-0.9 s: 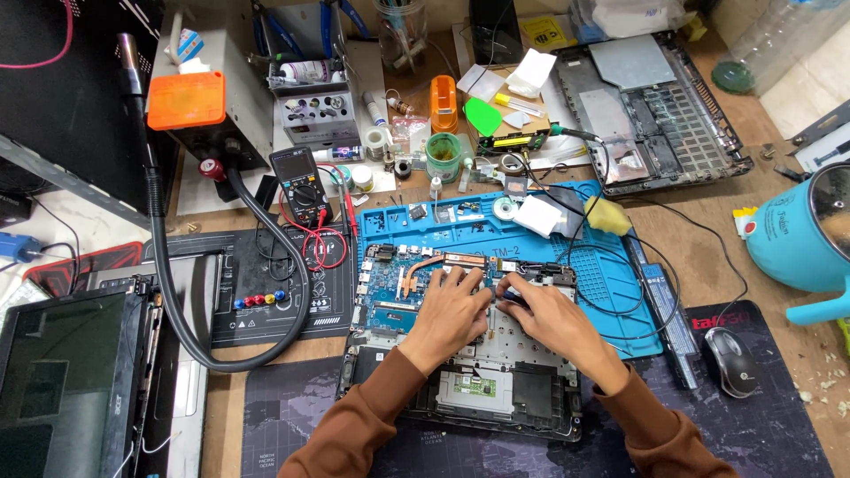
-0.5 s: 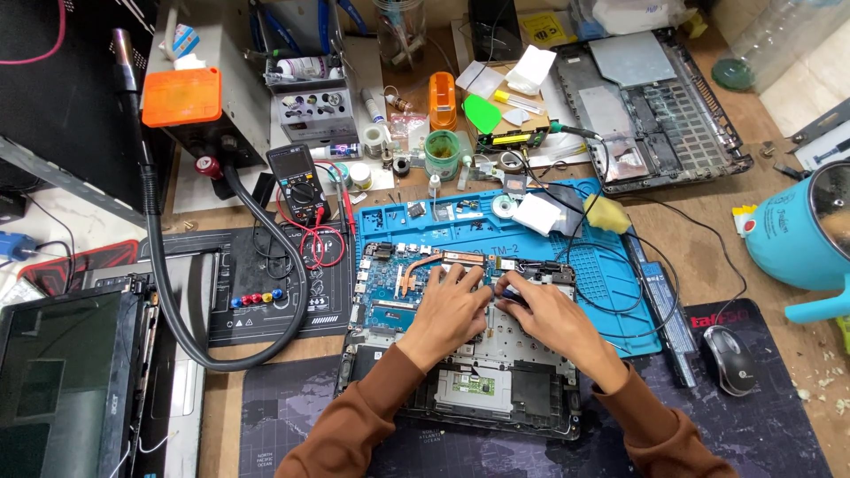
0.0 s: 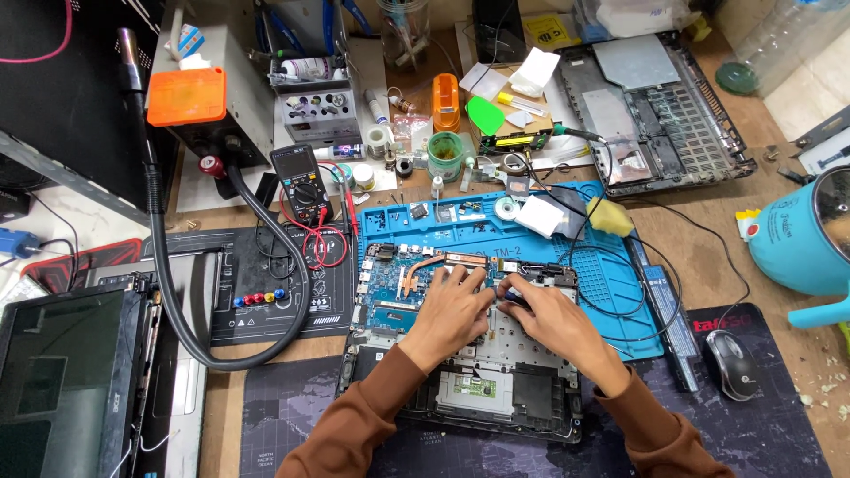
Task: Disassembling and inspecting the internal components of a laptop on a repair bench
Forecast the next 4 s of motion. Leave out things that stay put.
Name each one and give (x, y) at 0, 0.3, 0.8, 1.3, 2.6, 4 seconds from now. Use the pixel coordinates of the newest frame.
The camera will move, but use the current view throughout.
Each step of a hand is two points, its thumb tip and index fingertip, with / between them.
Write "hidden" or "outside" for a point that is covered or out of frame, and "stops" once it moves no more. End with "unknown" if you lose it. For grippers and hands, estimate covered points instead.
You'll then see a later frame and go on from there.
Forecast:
small dark-handled screwdriver: (515, 297) (515, 297) (515, 298) (516, 299) (515, 298) (500, 314)
left hand: (479, 312)/(478, 311) (478, 313)/(478, 310) (478, 312)/(478, 310) (478, 311)/(480, 308) (480, 313)/(485, 304) (443, 309)/(457, 288)
right hand: (508, 311)/(498, 296) (509, 311)/(497, 295) (508, 312)/(497, 296) (509, 312)/(497, 296) (506, 311)/(498, 297) (488, 332)/(485, 288)

